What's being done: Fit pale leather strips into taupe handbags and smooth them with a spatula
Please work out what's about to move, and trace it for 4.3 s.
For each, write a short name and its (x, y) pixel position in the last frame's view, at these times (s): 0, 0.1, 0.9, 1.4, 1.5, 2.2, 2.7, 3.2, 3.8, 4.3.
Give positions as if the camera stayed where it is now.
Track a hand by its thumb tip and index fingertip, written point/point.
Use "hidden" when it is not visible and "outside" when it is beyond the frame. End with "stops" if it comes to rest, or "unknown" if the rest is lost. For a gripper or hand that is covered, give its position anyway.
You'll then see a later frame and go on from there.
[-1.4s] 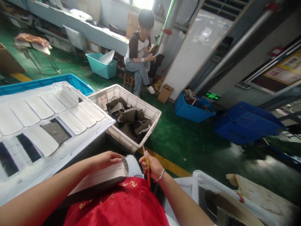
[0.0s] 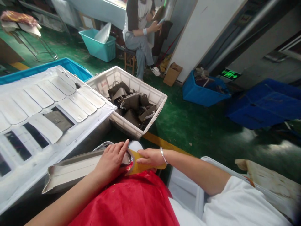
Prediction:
yellow plastic spatula: (140, 163) (138, 165) (145, 161) (147, 161) (147, 161) (148, 161) (138, 165) (134, 163) (132, 163) (131, 158)
taupe handbag with pale strip: (87, 168) (87, 169) (83, 171) (87, 171) (88, 171) (86, 171) (85, 169) (82, 168) stops
left hand: (124, 163)/(129, 142) (124, 162)/(129, 142) (123, 162)/(128, 144) (130, 160)/(129, 143) (131, 159)/(130, 143) (127, 159)/(128, 142) (124, 160)/(128, 144) (124, 161)/(127, 144) (124, 161)/(127, 145) (122, 159)/(128, 145)
right hand: (137, 163)/(140, 163) (134, 162)/(137, 162) (141, 158)/(139, 160) unknown

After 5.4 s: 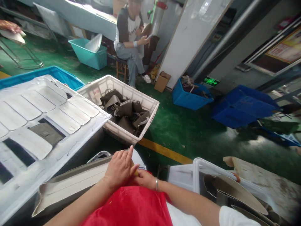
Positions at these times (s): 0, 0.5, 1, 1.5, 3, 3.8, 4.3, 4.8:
yellow plastic spatula: hidden (136, 166) (135, 166) (135, 166) (136, 151) (132, 138) (125, 139) (87, 158)
taupe handbag with pale strip: (82, 180) (83, 179) (81, 178) (83, 180) (80, 185) (80, 186) (81, 186) (85, 183)
left hand: (138, 162)/(134, 146) (132, 153)/(133, 142) (133, 154)/(134, 145) (133, 152)/(133, 142) (121, 176)/(119, 157) (123, 176)/(121, 156) (111, 186)/(107, 164) (17, 192)/(50, 174)

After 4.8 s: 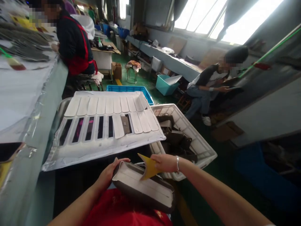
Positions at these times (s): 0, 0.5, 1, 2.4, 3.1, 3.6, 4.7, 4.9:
yellow plastic spatula: (151, 167) (124, 154) (127, 151) (132, 162) (172, 182) (144, 219) (102, 197) (103, 196)
taupe handbag with pale strip: (144, 187) (141, 179) (143, 180) (144, 178) (141, 187) (134, 188) (142, 183) (143, 182)
left hand: (116, 157)/(126, 158) (104, 156)/(122, 157) (114, 157)/(118, 164) (124, 165)/(129, 160) (110, 158)/(116, 161) (126, 166)/(128, 166) (115, 157)/(127, 160) (120, 158)/(127, 160)
right hand: (154, 166)/(150, 164) (114, 152)/(121, 151) (113, 155)/(119, 154) (117, 155)/(126, 161) (168, 165)/(170, 180) (140, 211)/(138, 202) (106, 190)/(104, 192) (109, 191)/(104, 192)

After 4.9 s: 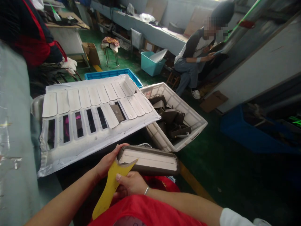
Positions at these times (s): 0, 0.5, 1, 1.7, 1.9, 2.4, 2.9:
yellow plastic spatula: (112, 182) (116, 178) (118, 180) (120, 179) (122, 177) (130, 178) (158, 162)
taupe handbag with pale strip: (148, 160) (151, 158) (151, 161) (154, 162) (154, 163) (153, 167) (144, 164)
left hand: (120, 145)/(128, 145) (125, 143)/(131, 144) (127, 146)/(129, 148) (141, 147)/(138, 141) (143, 147)/(139, 139) (116, 138)/(124, 136) (119, 159)/(122, 148)
right hand: (117, 176)/(113, 178) (120, 171)/(114, 176) (121, 173)/(117, 177) (118, 172)/(120, 175) (122, 171)/(122, 177) (132, 177)/(131, 190) (163, 161)/(156, 161)

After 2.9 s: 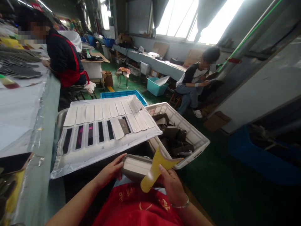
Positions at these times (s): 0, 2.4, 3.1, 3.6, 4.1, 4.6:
yellow plastic spatula: (156, 169) (117, 144) stops
taupe handbag with pale strip: (143, 171) hidden (146, 162) stops
taupe oblong base panel with studs: hidden hidden (140, 190) (146, 166) (152, 167) (149, 166)

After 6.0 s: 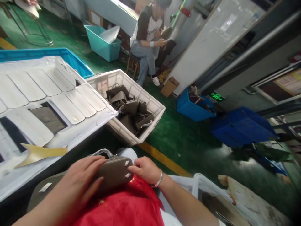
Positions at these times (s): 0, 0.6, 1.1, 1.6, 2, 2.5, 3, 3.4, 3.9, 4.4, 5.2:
taupe handbag with pale strip: (96, 158) (93, 161) (94, 160) (87, 177) (93, 160) (99, 168) (100, 168) (97, 170) (102, 165) (98, 168) (99, 161)
taupe oblong base panel with studs: (85, 182) (84, 185) (86, 184) (87, 185) (78, 187) (79, 185) (79, 185) (75, 187) (81, 182) (75, 186) (89, 181)
left hand: (100, 178)/(105, 163) (127, 181)/(129, 159) (128, 179)/(128, 159) (115, 172)/(116, 154) (16, 200)/(21, 201) (26, 200)/(20, 215) (29, 196)/(21, 213) (34, 196)/(19, 207) (33, 195)/(19, 207) (27, 206)/(15, 208) (77, 206)/(82, 165)
right hand: (129, 168)/(134, 174) (129, 169)/(134, 173) (129, 167)/(133, 171) (129, 169)/(135, 167) (104, 182)/(107, 154) (59, 216)/(64, 170) (57, 216)/(64, 170) (44, 225)/(45, 180) (40, 224)/(31, 192) (44, 217)/(51, 174) (99, 199)/(99, 160)

